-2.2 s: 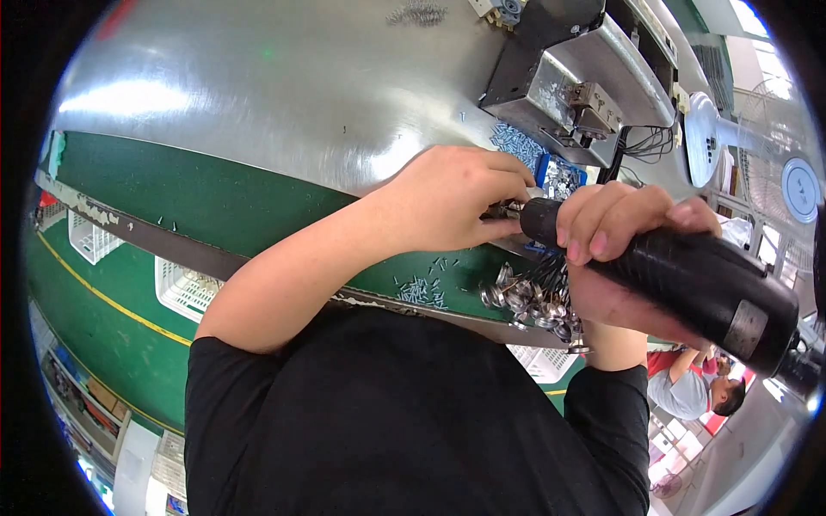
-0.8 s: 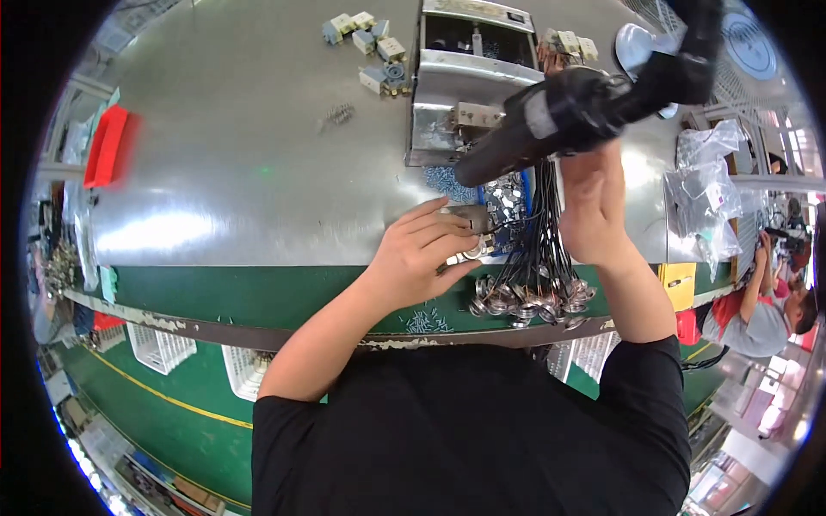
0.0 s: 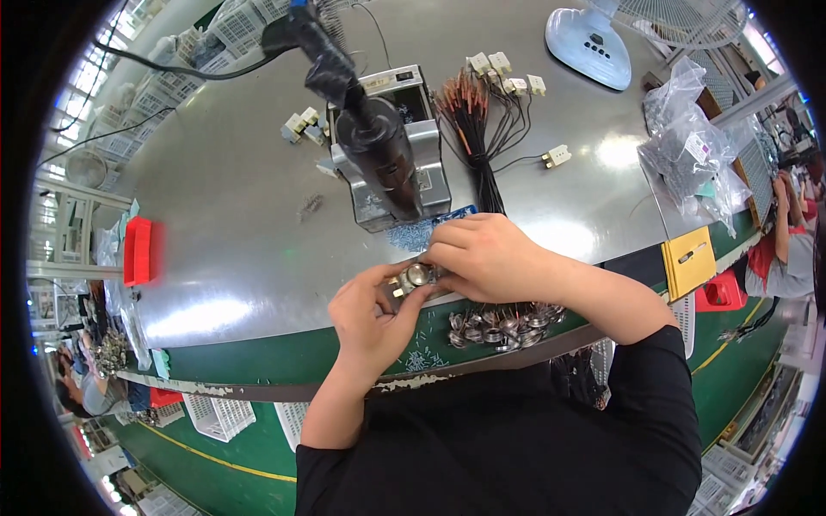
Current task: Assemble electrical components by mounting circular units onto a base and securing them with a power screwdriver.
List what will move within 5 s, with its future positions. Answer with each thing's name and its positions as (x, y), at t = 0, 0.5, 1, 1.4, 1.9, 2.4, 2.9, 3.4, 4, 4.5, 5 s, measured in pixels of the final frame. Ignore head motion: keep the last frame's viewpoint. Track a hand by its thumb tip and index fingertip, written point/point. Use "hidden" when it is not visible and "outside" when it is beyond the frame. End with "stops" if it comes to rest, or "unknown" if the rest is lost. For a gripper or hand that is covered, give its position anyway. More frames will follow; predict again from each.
base with mounted circular unit: (412, 279) (505, 22) (487, 52) stops
circular metal unit with black wire: hidden hidden hidden hidden hidden hidden hidden hidden (513, 308) (506, 280) (451, 295)
left hand: (425, 289)/(402, 269) (507, 344)/(512, 303) (503, 348)/(504, 312) (515, 322)/(509, 296) (504, 329)/(500, 303) (505, 341)/(501, 311) (497, 236)/(488, 240) (488, 236)/(482, 240) (493, 273)/(486, 255) (504, 288)/(511, 274) (442, 326)/(467, 284)
right hand: (447, 285)/(432, 257) (501, 27)/(496, 44) (496, 104)/(508, 120) (498, 199)/(510, 198) (498, 193)/(513, 199) (514, 176)/(514, 197) (499, 216)/(513, 227) (524, 194)/(522, 210) (509, 225)/(510, 218) (520, 197)/(515, 192) (466, 244)/(463, 228)

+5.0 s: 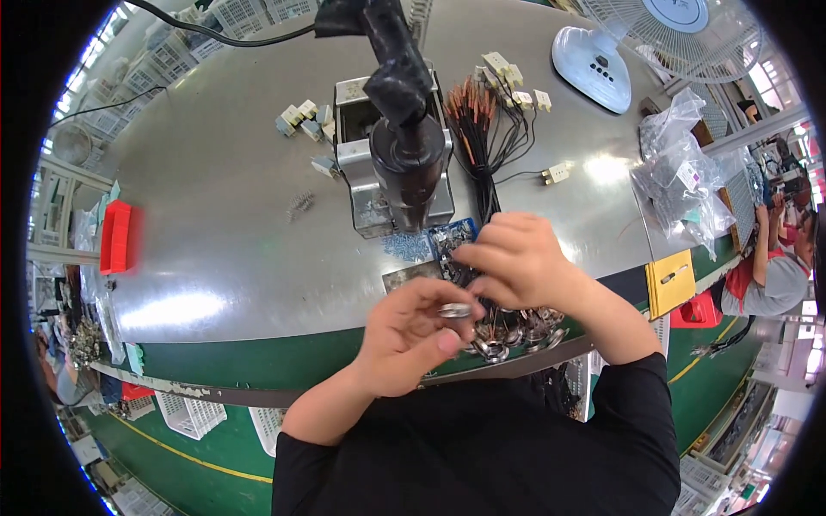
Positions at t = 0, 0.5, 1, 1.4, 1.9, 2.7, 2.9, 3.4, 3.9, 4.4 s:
circular metal unit with black wire: (454, 311) (367, 307) (374, 306) (385, 290) (413, 292) (434, 305) (439, 298) (414, 290) (406, 254) (464, 278)
left hand: (450, 345)/(471, 301) (338, 292)/(368, 307) (395, 308)/(393, 312) (396, 300)/(403, 280) (401, 292)/(430, 271) (443, 322)/(442, 301) (438, 317)/(435, 297) (391, 287)/(416, 281) (413, 257)/(412, 243) (306, 164)/(308, 145)
right hand: (469, 259)/(467, 243) (429, 290)/(411, 283) (425, 295)/(412, 286) (423, 288)/(410, 280) (436, 286)/(425, 275) (436, 308)/(468, 284) (429, 294)/(462, 280) (434, 278)/(409, 274) (443, 266)/(408, 236) (479, 277)/(458, 265)

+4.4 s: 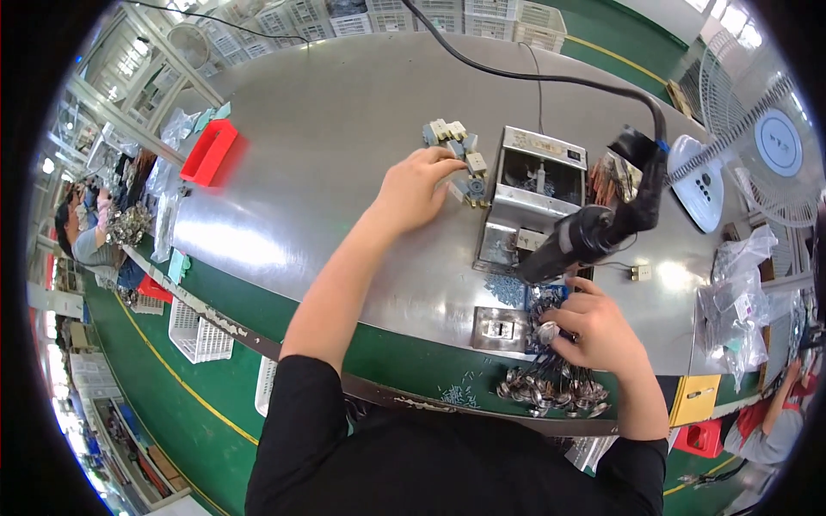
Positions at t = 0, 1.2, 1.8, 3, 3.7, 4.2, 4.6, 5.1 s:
circular metal unit with black wire: (547, 333) hidden (576, 348) hidden (534, 337) (571, 312) (570, 322) (572, 326)
gray and cream base with brass terminals: (456, 188) (477, 289) (561, 355) (423, 263) (425, 310) (499, 323) (510, 326) (502, 329)
left hand: (445, 179)/(453, 163) (463, 299)/(479, 274) (560, 363)/(566, 339) (402, 258)/(420, 244) (427, 327)/(412, 299) (496, 336)/(499, 317) (501, 334)/(504, 321) (444, 263)/(446, 246)
right hand: (558, 336)/(548, 320) (596, 308)/(595, 297) (592, 290)/(593, 281) (544, 325)/(543, 308) (551, 314)/(556, 306) (567, 296)/(576, 296) (568, 305)/(564, 292) (569, 306)/(564, 300)

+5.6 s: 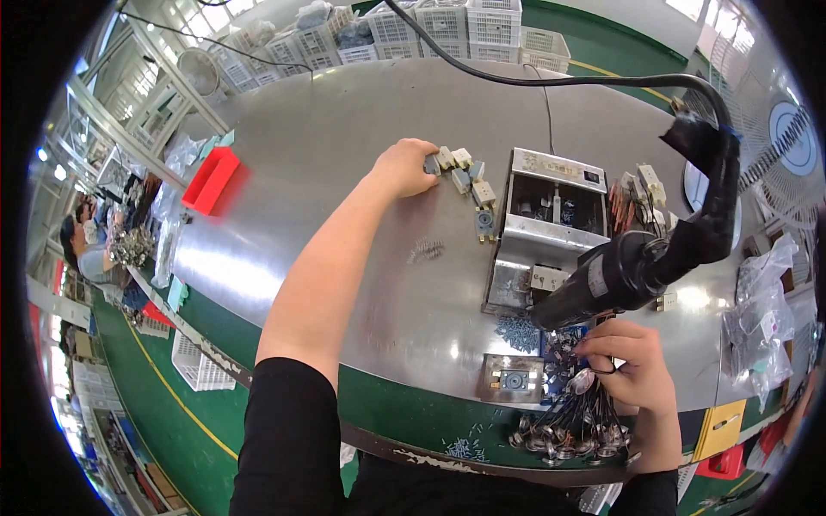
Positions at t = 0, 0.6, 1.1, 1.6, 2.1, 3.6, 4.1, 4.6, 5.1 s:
circular metal unit with black wire: (582, 381) (571, 364) (578, 353) (580, 348) (580, 354) (560, 378) (571, 362) (569, 366) (527, 366)
gray and cream base with brass terminals: (436, 163) (388, 237) (502, 418) (496, 354) (396, 317) hidden (375, 311) stops
small metal coil springs: hidden hidden hidden hidden hidden (440, 334) (455, 325) (469, 317) (469, 317)
left hand: (434, 181)/(435, 155) (363, 215)/(396, 210) (496, 450)/(523, 360) (508, 371)/(502, 342) (408, 324)/(398, 301) (434, 318)/(429, 317) (495, 348)/(501, 333) (509, 387)/(508, 370) (530, 379)/(530, 351)
right hand: (597, 360)/(582, 353) (589, 361)/(577, 352) (596, 356)/(591, 341) (603, 352)/(596, 342) (603, 356)/(594, 344) (587, 373)/(576, 364) (596, 375)/(585, 369) (589, 369)/(579, 356) (558, 367)/(554, 354)

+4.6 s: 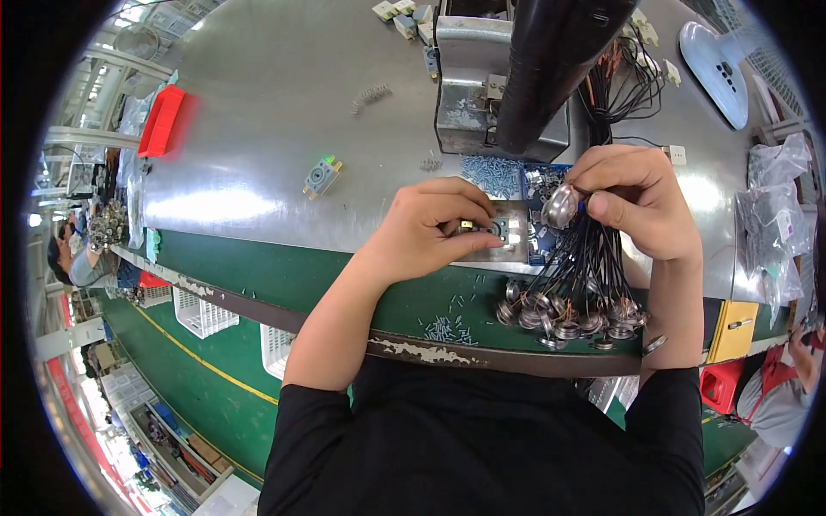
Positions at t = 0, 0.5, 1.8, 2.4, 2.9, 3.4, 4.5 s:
black power screwdriver: (555, 58) (555, 58) (555, 58) (555, 58) (555, 58) (555, 58) outside
circular metal unit with black wire: (560, 206) (505, 211) (498, 234) (496, 231) (499, 230) (497, 232) (498, 237)
left hand: (489, 246)/(485, 224) (511, 230)/(502, 185) (492, 250)/(503, 219) (492, 249)/(503, 218) (495, 250)/(497, 215) (494, 252)/(504, 217) (493, 254)/(506, 224)
right hand: (588, 208)/(572, 194) (546, 213)/(539, 195) (541, 227)/(530, 217) (548, 202)/(521, 188) (529, 218)/(524, 196) (527, 218)/(520, 203) unknown

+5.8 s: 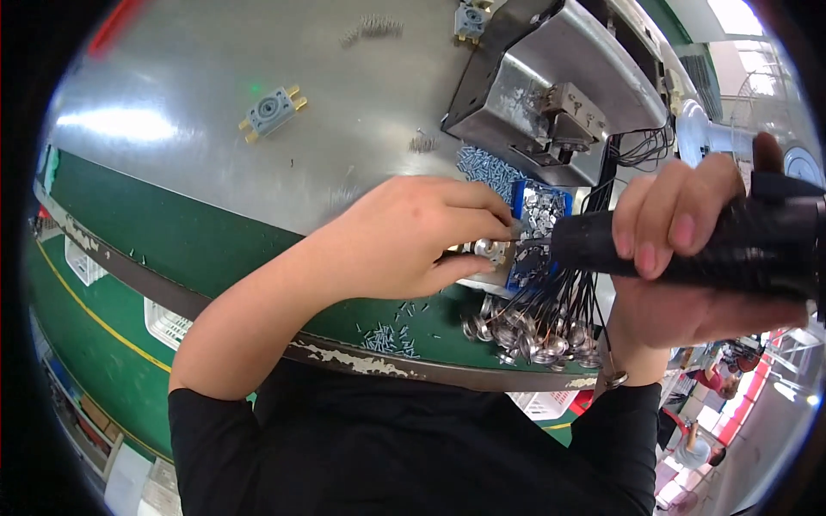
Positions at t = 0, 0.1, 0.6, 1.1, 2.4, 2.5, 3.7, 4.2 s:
black power screwdriver: (703, 245) (694, 259) (682, 277) (668, 312) (714, 125) (719, 124) (675, 243) (658, 261)
right hand: (790, 387)/(745, 94) (765, 408)/(737, 116) (720, 434)/(730, 158) (664, 467)/(688, 277) (808, 222)/(730, 40) unknown

